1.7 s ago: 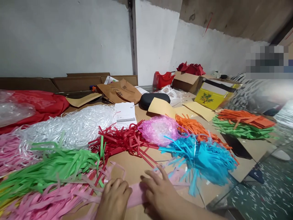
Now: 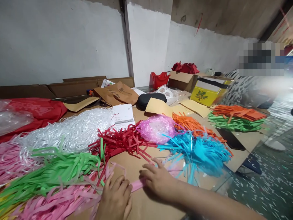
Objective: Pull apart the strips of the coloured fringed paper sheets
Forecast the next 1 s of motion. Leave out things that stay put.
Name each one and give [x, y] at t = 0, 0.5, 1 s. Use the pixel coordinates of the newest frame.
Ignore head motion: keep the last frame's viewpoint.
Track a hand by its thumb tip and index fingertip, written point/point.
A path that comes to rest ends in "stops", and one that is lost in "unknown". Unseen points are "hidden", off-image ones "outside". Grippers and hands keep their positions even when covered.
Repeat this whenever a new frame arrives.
pink fringed paper sheet: [136, 185] [137, 194] [139, 194]
left hand: [130, 193]/[133, 188] [124, 199]/[131, 196] unknown
right hand: [144, 182]/[142, 181] [142, 191]/[145, 190] [149, 186]/[152, 185]

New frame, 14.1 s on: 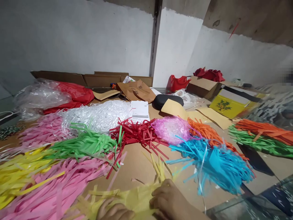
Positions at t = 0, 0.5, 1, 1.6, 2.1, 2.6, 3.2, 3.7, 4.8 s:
yellow fringed paper sheet: [139, 199] [138, 192] [139, 190] [138, 192] [137, 188] [140, 185] [143, 187] [141, 185] [137, 185]
right hand: [152, 207]/[149, 207] [150, 187]/[155, 192] [151, 186]/[151, 183] [146, 197]/[142, 188] [146, 182]/[149, 186] [148, 186]/[148, 185] [158, 170]/[162, 179] unknown

